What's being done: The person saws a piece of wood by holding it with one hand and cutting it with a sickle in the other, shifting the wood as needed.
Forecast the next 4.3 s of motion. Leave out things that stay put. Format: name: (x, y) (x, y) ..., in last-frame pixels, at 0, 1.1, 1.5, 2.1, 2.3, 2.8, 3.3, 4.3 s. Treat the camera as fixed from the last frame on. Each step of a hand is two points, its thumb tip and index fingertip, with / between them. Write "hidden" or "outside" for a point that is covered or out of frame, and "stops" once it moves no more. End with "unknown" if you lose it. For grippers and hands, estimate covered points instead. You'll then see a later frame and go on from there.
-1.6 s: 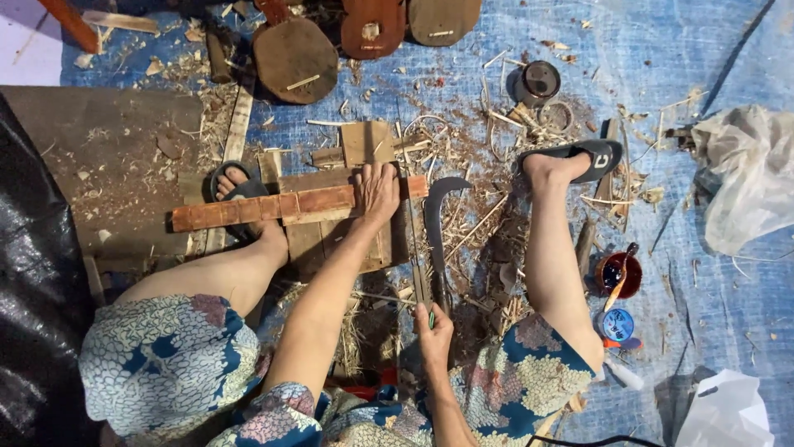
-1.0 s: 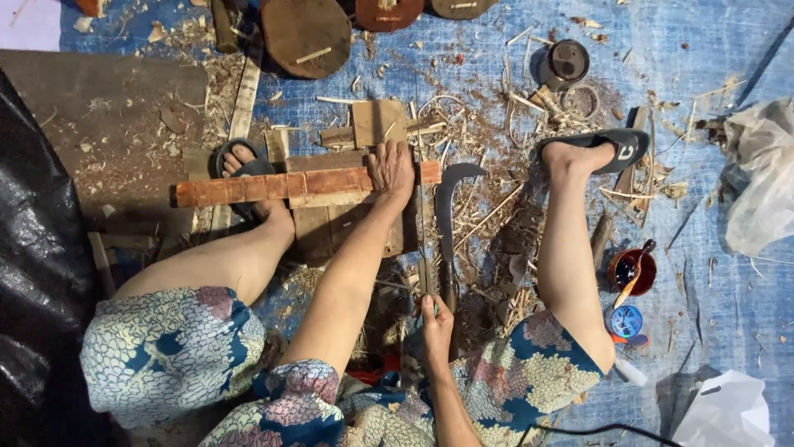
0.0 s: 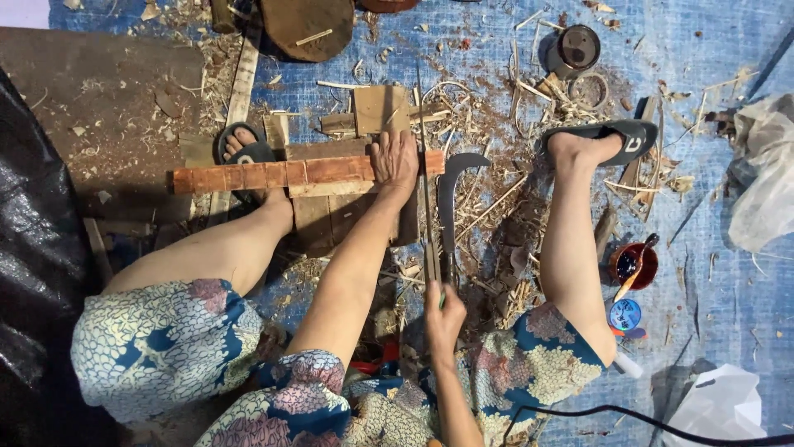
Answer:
hand saw with wooden handle: (427, 199) (427, 161) (429, 179) (431, 185) (432, 186) (431, 189) (431, 183) (426, 172)
left hand: (415, 137)/(407, 145) (409, 146)/(405, 147) (400, 149)/(401, 150) (406, 152)/(405, 154) (414, 152)/(402, 154) (409, 186)/(412, 163) (415, 177)/(412, 166) (408, 144)/(408, 143)
right hand: (430, 285)/(428, 303) (431, 241)/(421, 258) stops

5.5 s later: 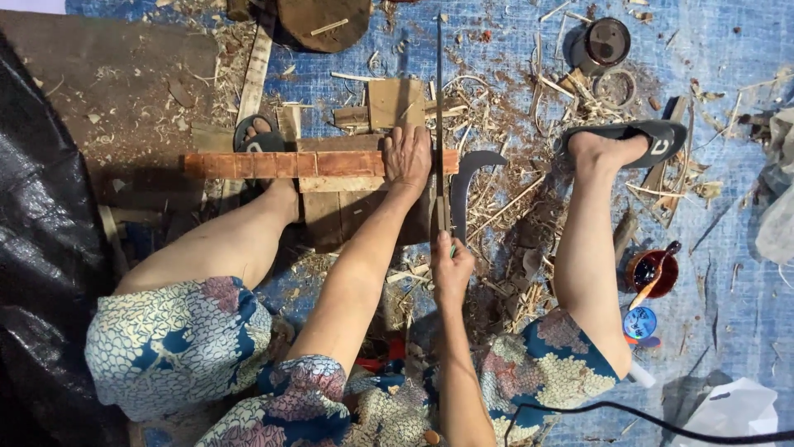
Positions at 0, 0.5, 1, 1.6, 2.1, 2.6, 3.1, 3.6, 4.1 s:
left hand: (426, 134)/(420, 143) (425, 133)/(420, 140) (430, 137)/(421, 145) (425, 171)/(426, 158) (427, 174)/(430, 170) (432, 171)/(428, 171) stops
right hand: (443, 231)/(432, 252) (442, 232)/(435, 254) (438, 232)/(428, 249) (448, 239)/(437, 259) (450, 246)/(438, 264) stops

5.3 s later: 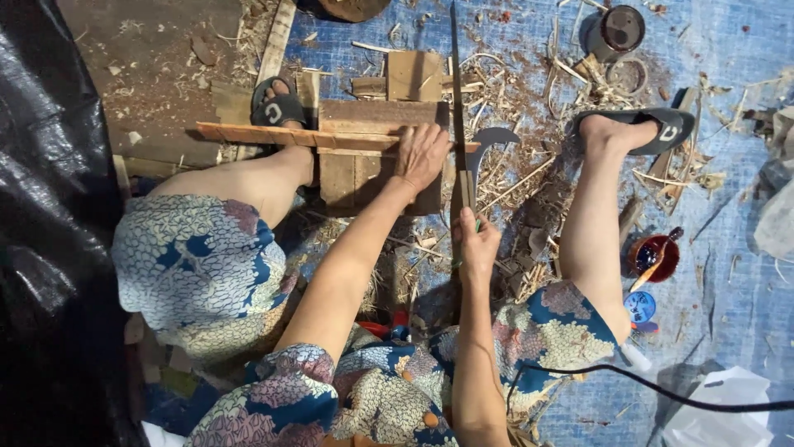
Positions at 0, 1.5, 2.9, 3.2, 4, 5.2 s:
hand saw with wooden handle: (460, 130) (457, 121) (453, 145) (454, 110) (460, 142) (456, 166)
left hand: (451, 141)/(443, 139) (441, 115)/(434, 117) (440, 112)/(434, 114) (440, 113)/(434, 116) (449, 121)/(438, 120) (442, 110)/(436, 116)
right hand: (464, 206)/(457, 224) (452, 221)/(437, 240) (450, 244)/(436, 267) (459, 209)/(444, 231) (451, 240)/(445, 254) (464, 256)/(452, 274)

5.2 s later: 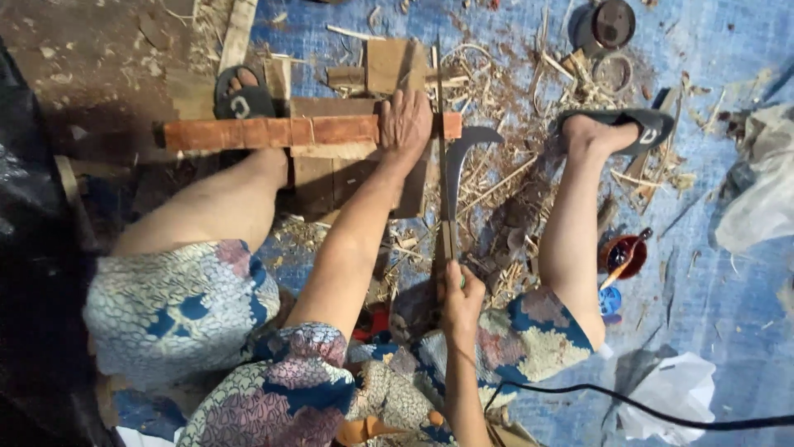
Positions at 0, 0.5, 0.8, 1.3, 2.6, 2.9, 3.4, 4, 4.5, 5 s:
long reddish wooden fretboard strip: (314, 130) (310, 131) (312, 134) (309, 129) (306, 130) (308, 120) (328, 137) (339, 150) (322, 138) (313, 134)
hand saw with wooden handle: (443, 168) (437, 118) (442, 178) (445, 174) (436, 130) (480, 172) (466, 161) stops
left hand: (425, 102)/(419, 108) (420, 102)/(414, 105) (422, 100)/(418, 104) (422, 100)/(414, 106) (417, 102)/(410, 107) (428, 95)/(414, 98) (426, 121)/(424, 113) (443, 144)/(438, 132) (453, 119)/(446, 119) (427, 119)/(422, 115)
right hand: (452, 261)/(440, 280) (444, 215)/(430, 239) (455, 277)/(441, 297) (455, 267)/(442, 288) (439, 226)/(425, 245) (465, 242)/(448, 259) (431, 229)/(436, 239) (411, 237)/(426, 237) (410, 236)/(424, 235) (425, 224)/(433, 229)

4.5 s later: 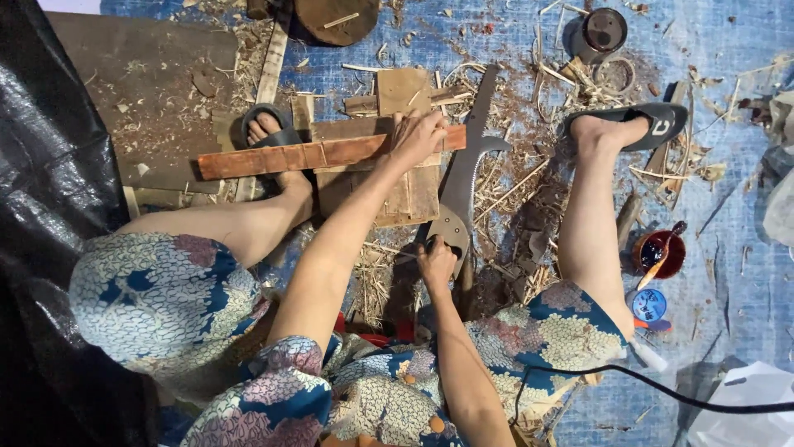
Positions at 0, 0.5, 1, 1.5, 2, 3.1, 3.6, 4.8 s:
hand saw with wooden handle: (464, 168) (466, 167) (470, 161) (449, 131) (440, 126) (441, 137) (438, 144) (434, 124)
left hand: (448, 129)/(442, 130) (426, 133)/(420, 128) (431, 132)/(424, 126) stops
right hand: (419, 245)/(433, 245) (431, 230)/(440, 237) (451, 227)/(449, 239) (446, 218)/(442, 238) (441, 219)/(444, 239) (444, 226)/(444, 246) (446, 238)/(444, 255) (439, 210)/(442, 232)

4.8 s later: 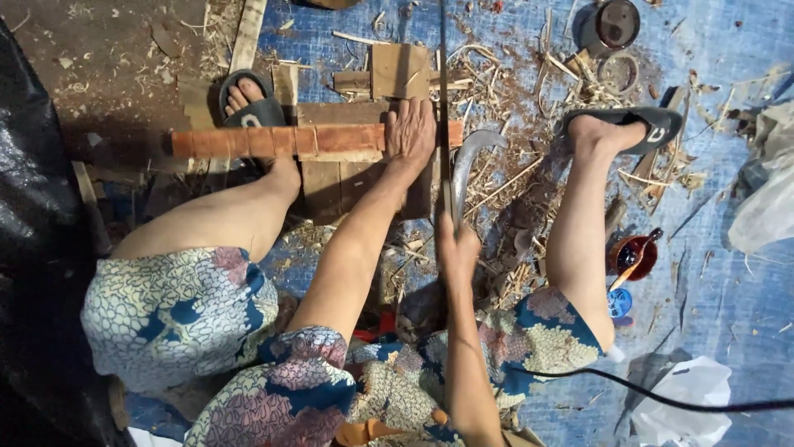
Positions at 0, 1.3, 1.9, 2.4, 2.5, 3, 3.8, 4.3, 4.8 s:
hand saw with wooden handle: (444, 122) (443, 118) (448, 122) (446, 137) (447, 140) (447, 143) (445, 144) (451, 133) (445, 131)
left hand: (433, 117)/(426, 117) (428, 117)/(425, 119) (428, 147)/(426, 130) (418, 158)/(425, 139) (415, 159)/(426, 140) (414, 162)/(428, 146) (414, 166)/(426, 149) (420, 162)/(430, 147) (428, 132)/(426, 126)
right hand: (442, 217)/(442, 238) (437, 202)/(441, 218) (444, 212)/(448, 217) (441, 226)/(444, 232) (441, 227)/(442, 234) (440, 229)/(437, 240) (440, 231)/(435, 240) (442, 231)/(446, 230) (446, 226)/(442, 237)

